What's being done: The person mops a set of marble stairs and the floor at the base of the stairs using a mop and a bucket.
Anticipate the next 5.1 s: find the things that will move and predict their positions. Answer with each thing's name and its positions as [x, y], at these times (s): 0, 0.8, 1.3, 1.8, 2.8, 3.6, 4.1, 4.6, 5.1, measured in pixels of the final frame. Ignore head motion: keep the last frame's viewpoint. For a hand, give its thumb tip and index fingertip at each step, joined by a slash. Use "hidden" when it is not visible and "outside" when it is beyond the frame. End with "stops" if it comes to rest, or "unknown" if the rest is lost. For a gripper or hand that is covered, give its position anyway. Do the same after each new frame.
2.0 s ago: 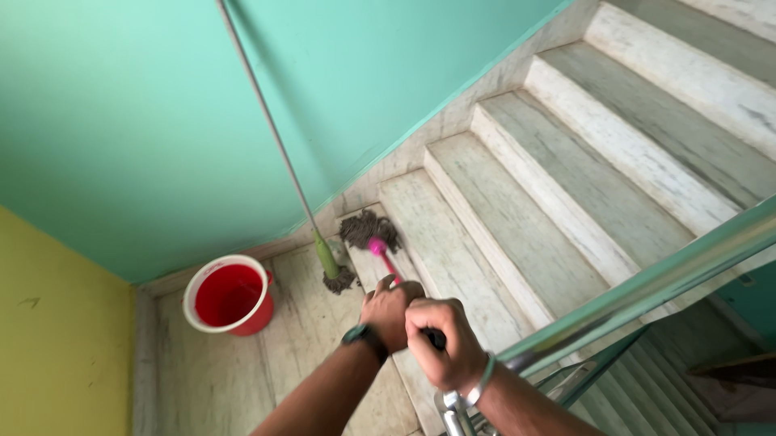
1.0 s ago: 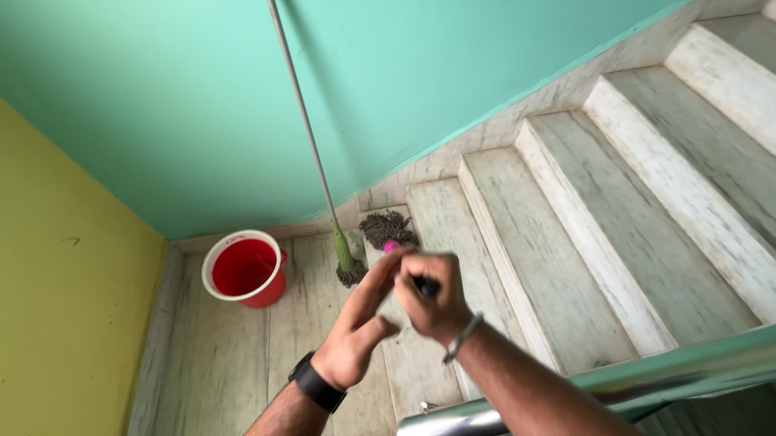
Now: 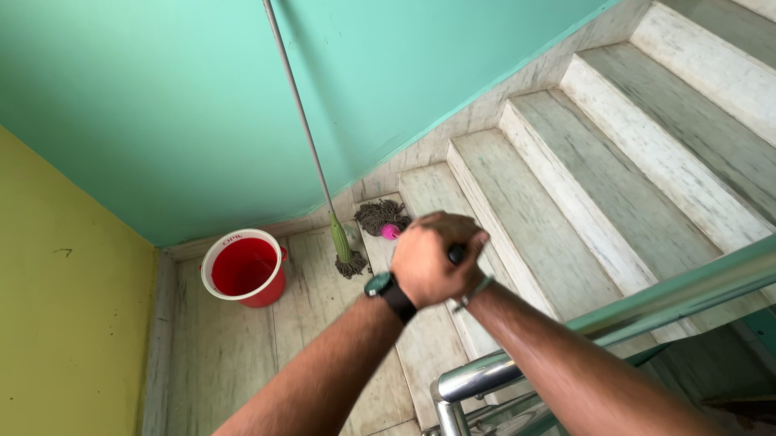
pink-handled string mop: [392, 231] [400, 256] [393, 217] [379, 217] [375, 205] [373, 209] [402, 216] [386, 214] [384, 200]
left hand: [482, 237]/[477, 244] [470, 303]/[461, 319] [450, 244]/[441, 256] [459, 217]/[446, 237] [454, 188]/[446, 206] [457, 179]/[450, 195] [449, 133]/[453, 148] [460, 195]/[457, 208] [463, 169]/[455, 189]
right hand: [427, 238]/[408, 244] [416, 289]/[404, 280] [409, 246]/[402, 242] [399, 224]/[393, 221] [390, 192]/[387, 191] unknown

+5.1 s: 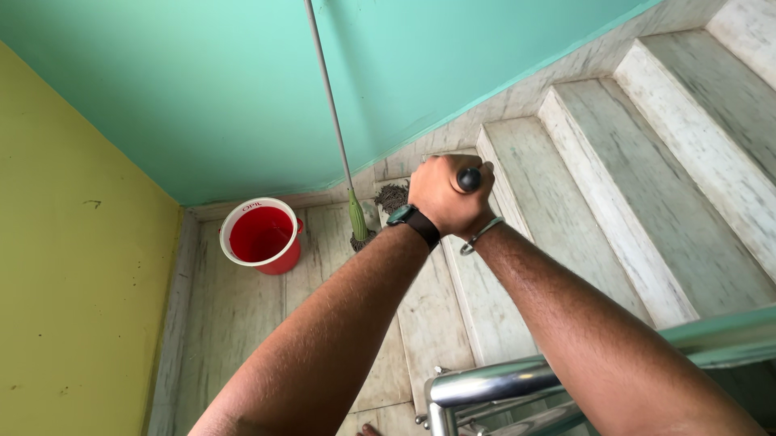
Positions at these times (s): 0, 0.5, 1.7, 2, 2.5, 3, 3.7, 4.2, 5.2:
pink-handled string mop: [398, 199] [428, 148] [415, 176] [475, 136] [514, 101] [456, 183] [505, 128] [512, 165] [430, 178]
left hand: [491, 173]/[478, 194] [459, 142]/[453, 158] [526, 148]/[514, 157] [500, 132]/[490, 137] [528, 114]/[512, 132] [561, 79]/[544, 111] [543, 123]/[517, 145] [533, 162]/[515, 176] [510, 166]/[501, 172]

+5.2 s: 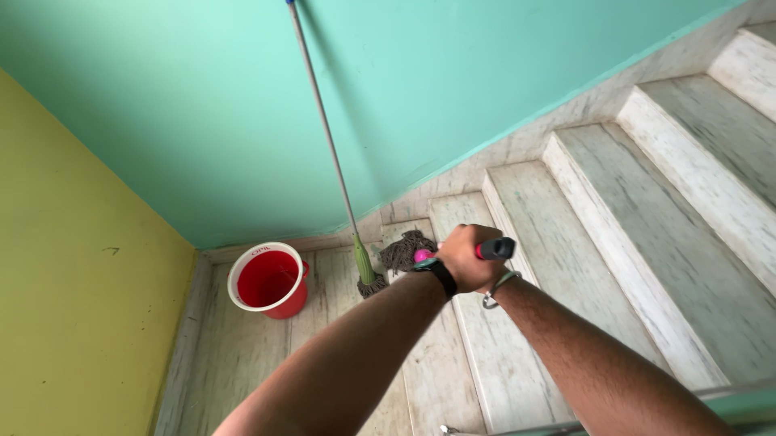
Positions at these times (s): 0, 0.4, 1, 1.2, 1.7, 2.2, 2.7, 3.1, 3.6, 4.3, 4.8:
pink-handled string mop: [423, 256] [473, 249] [479, 245] [414, 259] [418, 255] [483, 245] [492, 253] [429, 265] [441, 250] [492, 247] [438, 264]
left hand: [503, 255]/[494, 259] [494, 252]/[480, 262] [498, 249]/[484, 254] [482, 281]/[472, 284] [476, 288]/[473, 280] [515, 250]/[498, 263] [514, 258]/[496, 270] [504, 282]/[488, 281] [500, 292]/[502, 284] [520, 250]/[507, 262] [503, 294]/[496, 291]
right hand: [440, 259]/[434, 258] [439, 254]/[434, 252] [440, 248]/[434, 249] [433, 268]/[428, 271] [431, 271]/[429, 271] [450, 272]/[445, 263] [459, 264]/[462, 248] [459, 263]/[461, 265] [458, 266]/[457, 264] [460, 259]/[463, 259] [459, 278]/[467, 279]

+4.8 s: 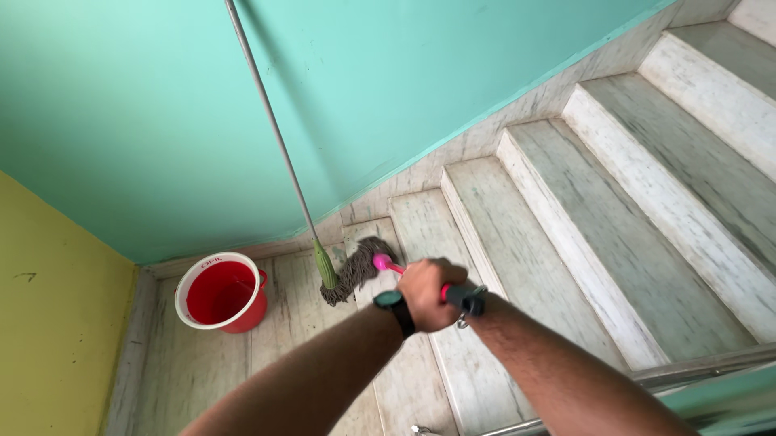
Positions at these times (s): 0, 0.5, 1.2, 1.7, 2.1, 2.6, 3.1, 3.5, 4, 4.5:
pink-handled string mop: [396, 269] [383, 267] [461, 260] [408, 288] [408, 279] [410, 266] [408, 263] [396, 286] [301, 412] [253, 433]
left hand: [459, 299]/[452, 296] [458, 272]/[451, 275] [482, 274]/[466, 282] [485, 323]/[476, 323] [466, 342]/[473, 336] [471, 316]/[482, 307] [464, 300]/[465, 292] [449, 334]/[449, 327] outside outside
right hand: [422, 278]/[430, 278] [416, 267]/[418, 259] [462, 256]/[451, 263] [433, 295]/[432, 297] [427, 317]/[426, 315] [424, 293]/[420, 293] [425, 266]/[417, 266] [404, 311]/[401, 308] [326, 434]/[323, 421] outside

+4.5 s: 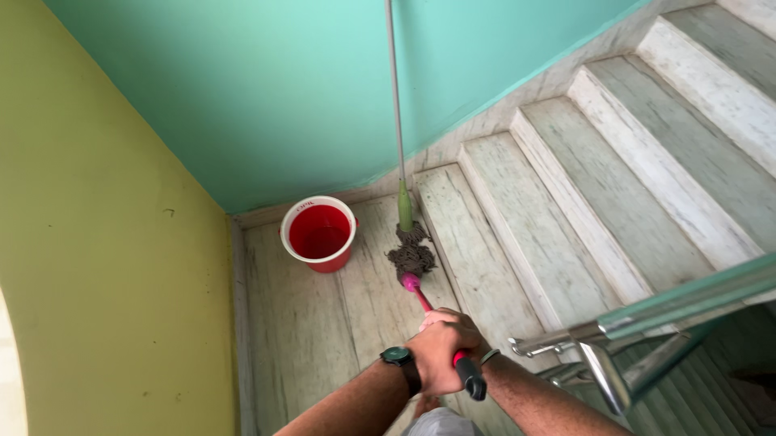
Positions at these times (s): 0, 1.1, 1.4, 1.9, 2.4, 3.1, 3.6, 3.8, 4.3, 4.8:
pink-handled string mop: [423, 300] [429, 304] [430, 306] [390, 349] [367, 370] [333, 347] [325, 360] [362, 339] [398, 280] [413, 274]
left hand: [470, 367]/[474, 363] [479, 367]/[473, 360] [466, 392]/[455, 382] outside outside [399, 407]/[390, 387] [413, 358]/[401, 351] [435, 334]/[431, 329] [462, 270]/[449, 282] [476, 271]/[465, 280]
right hand: [427, 333]/[429, 333] [430, 330]/[437, 335] [428, 324]/[432, 333] [391, 369]/[394, 381] [351, 410]/[368, 409] [357, 376]/[347, 349] [458, 310]/[419, 360] [504, 283]/[465, 333] [530, 212]/[510, 250] [538, 229]/[515, 256]

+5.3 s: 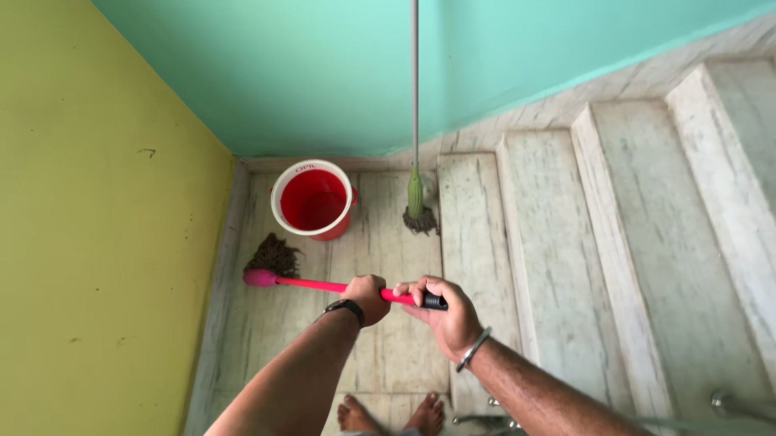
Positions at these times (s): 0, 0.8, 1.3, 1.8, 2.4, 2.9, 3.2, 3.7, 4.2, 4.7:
pink-handled string mop: [330, 287] [424, 261] [386, 263] [320, 274] [419, 239] [388, 261] [337, 265] [408, 245] [412, 252] [322, 273]
left hand: [386, 296]/[384, 298] [505, 298]/[504, 295] [458, 278]/[454, 274] [381, 285]/[376, 280] [477, 255]/[469, 250] [438, 273]/[431, 268] [377, 277]/[375, 270] [447, 254]/[449, 251] [451, 264]/[451, 254] [369, 283]/[360, 267]
right hand: [434, 280]/[421, 296] [588, 301]/[572, 316] [523, 265]/[511, 282] [435, 282]/[431, 292] [577, 236]/[566, 251] [530, 255]/[525, 267] [455, 260]/[452, 273] [599, 227]/[583, 235] [586, 230]/[564, 233] [421, 278]/[413, 280]

